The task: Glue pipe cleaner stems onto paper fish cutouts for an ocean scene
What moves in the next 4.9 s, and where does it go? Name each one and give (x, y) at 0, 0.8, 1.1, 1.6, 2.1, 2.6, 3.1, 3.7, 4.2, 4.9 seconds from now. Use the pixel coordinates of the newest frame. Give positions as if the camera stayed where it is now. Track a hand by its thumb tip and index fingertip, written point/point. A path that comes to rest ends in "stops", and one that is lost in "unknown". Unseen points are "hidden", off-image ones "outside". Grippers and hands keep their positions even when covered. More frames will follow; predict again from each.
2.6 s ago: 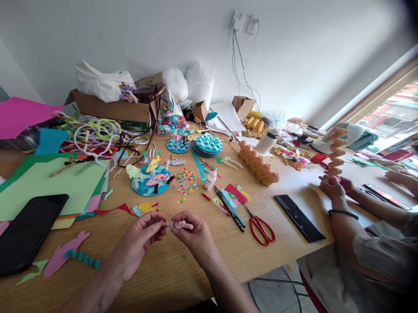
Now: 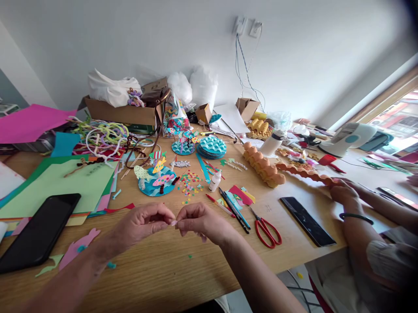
pink coiled pipe cleaner: (175, 223) hidden hidden hidden (188, 234) (185, 237) (171, 222) (172, 216) (172, 218) (170, 221)
left hand: (169, 223)/(172, 222) (172, 220)/(168, 220) (173, 216)/(167, 219) (171, 213)/(168, 217) (170, 222)/(174, 225) (171, 221)/(171, 227) (169, 218)/(169, 224) (167, 214)/(173, 214) (167, 216)/(173, 216) (166, 217)/(171, 217)
right hand: (176, 225)/(175, 229) (172, 216)/(175, 225) (172, 215)/(175, 225) (172, 215)/(172, 222) (170, 225)/(171, 227) (169, 226)/(169, 228) (170, 222)/(174, 230) (171, 218)/(170, 222) (170, 219)/(174, 222) (170, 221)/(169, 224)

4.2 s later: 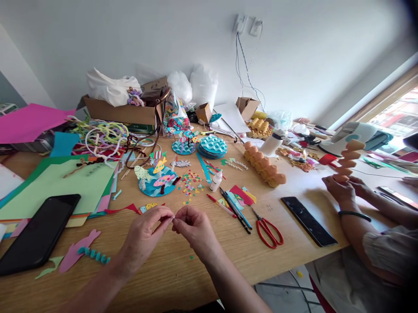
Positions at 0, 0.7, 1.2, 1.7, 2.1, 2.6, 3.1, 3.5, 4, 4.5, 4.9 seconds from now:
yellow dotted paper fish: (151, 207) (151, 207) (151, 207) (151, 207) (151, 207) (151, 207) (151, 207) (153, 207) (155, 207) (157, 205) (169, 213)
left hand: (169, 217)/(175, 217) (168, 218)/(173, 218) (168, 221)/(173, 223) (169, 220)/(173, 223) (168, 225)/(172, 228) (172, 228)/(173, 232) (171, 239)/(171, 240) (148, 210)/(154, 207) (148, 208)/(151, 207) (155, 205)/(155, 205) (169, 214)/(166, 213)
right hand: (172, 220)/(176, 223) (172, 222)/(171, 225) (173, 228)/(172, 229) (174, 223)/(173, 228) (176, 227)/(173, 233) (174, 228)/(175, 232) (175, 239)/(170, 243) (202, 229)/(198, 233) (202, 231)/(199, 228) (195, 227)/(191, 229) (174, 213)/(179, 211)

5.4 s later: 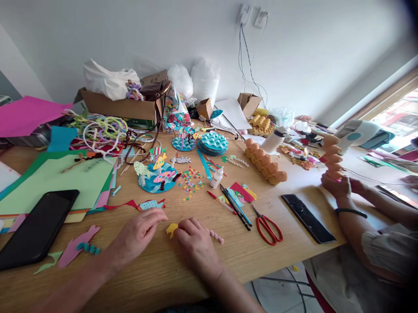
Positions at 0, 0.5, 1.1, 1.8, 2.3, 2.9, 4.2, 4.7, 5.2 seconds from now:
yellow dotted paper fish: (172, 229) (173, 235) (173, 235) (171, 237) (149, 211) (153, 213) (167, 234) stops
small white glue bottle: (217, 177) (217, 177) (220, 181) (218, 215) (214, 216) (211, 218) (213, 217) (208, 218) (200, 220)
left hand: (155, 221)/(169, 221) (155, 241)/(174, 241) (151, 227)/(161, 226) (170, 239)/(174, 236) (149, 211)/(159, 208) (152, 216)/(160, 208) (157, 240)/(167, 237) (164, 237)/(168, 235) (156, 239)/(166, 237)
right hand: (178, 232)/(176, 240) (226, 197)/(225, 189) (212, 188)/(215, 183) (209, 224)/(212, 221) (205, 224)/(208, 223) (201, 228)/(206, 226) (210, 223)/(215, 215) (210, 222)/(217, 211) (200, 225)/(207, 213)

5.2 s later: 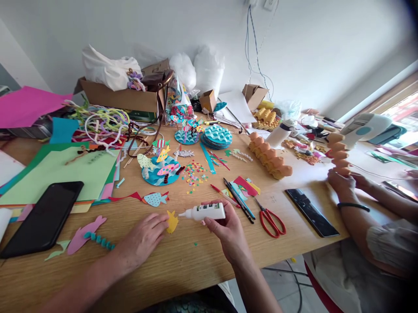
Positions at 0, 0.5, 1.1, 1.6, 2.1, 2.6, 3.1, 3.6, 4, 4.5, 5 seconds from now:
small white glue bottle: (205, 212) (189, 216) (187, 214) (186, 213) (185, 214) (187, 211) (186, 212) (189, 212) (185, 212) (186, 210) (186, 215)
right hand: (205, 217)/(212, 206) (185, 224)/(190, 211) (180, 221)/(185, 211) (180, 221)/(184, 210) (178, 221)/(183, 211) (180, 220)/(186, 209) (179, 220)/(186, 209) (181, 220)/(186, 210) (178, 220)/(185, 210) (178, 219)/(184, 209) (179, 223)/(184, 213)

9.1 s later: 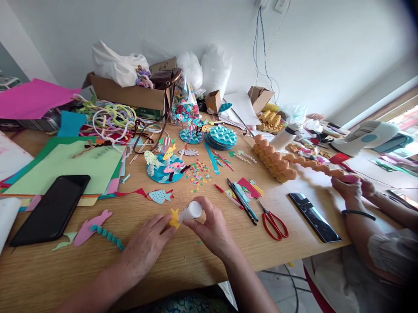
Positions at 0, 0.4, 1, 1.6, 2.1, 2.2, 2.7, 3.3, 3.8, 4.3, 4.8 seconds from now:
pink coiled pipe cleaner: hidden hidden hidden hidden hidden hidden (220, 225) (213, 224) (186, 221) (184, 218) (185, 216)
small white glue bottle: (191, 211) (191, 210) (192, 209) (210, 202) (199, 205) (203, 199) (227, 169) stops
left hand: (165, 232)/(175, 229) (165, 232)/(175, 229) (164, 231)/(175, 229) (171, 230)/(181, 220) (196, 212)/(197, 203) (194, 211)/(196, 198) (167, 226)/(177, 227) (167, 230)/(179, 230) (161, 228)/(177, 226) (160, 228)/(179, 222) (159, 215)/(167, 214)
right hand: (184, 218)/(189, 209) (183, 217)/(189, 207) (185, 216)/(191, 206) (216, 205)/(218, 200) (195, 219)/(195, 205) (202, 208)/(201, 196) (218, 179)/(220, 172) (211, 223)/(213, 224) (186, 219)/(185, 223) (183, 217)/(183, 220) (187, 213)/(184, 217)

